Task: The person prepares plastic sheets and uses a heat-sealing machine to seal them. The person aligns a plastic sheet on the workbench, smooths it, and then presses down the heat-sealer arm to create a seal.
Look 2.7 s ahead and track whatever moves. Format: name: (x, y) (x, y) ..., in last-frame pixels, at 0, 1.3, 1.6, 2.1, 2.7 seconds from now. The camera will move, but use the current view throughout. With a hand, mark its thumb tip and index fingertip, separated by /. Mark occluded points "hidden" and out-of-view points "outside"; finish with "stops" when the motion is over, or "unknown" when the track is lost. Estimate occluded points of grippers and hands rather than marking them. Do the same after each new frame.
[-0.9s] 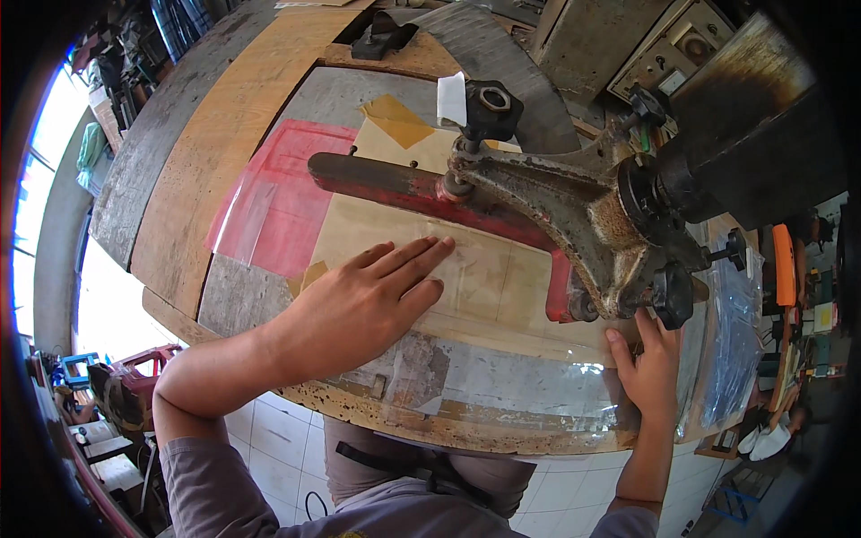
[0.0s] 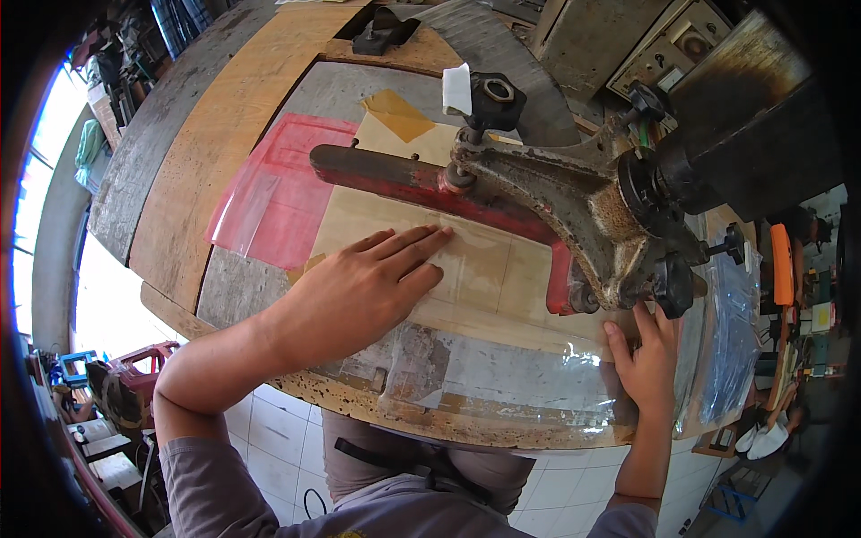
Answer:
left hand: (418, 297)/(425, 271) (400, 295)/(427, 276) stops

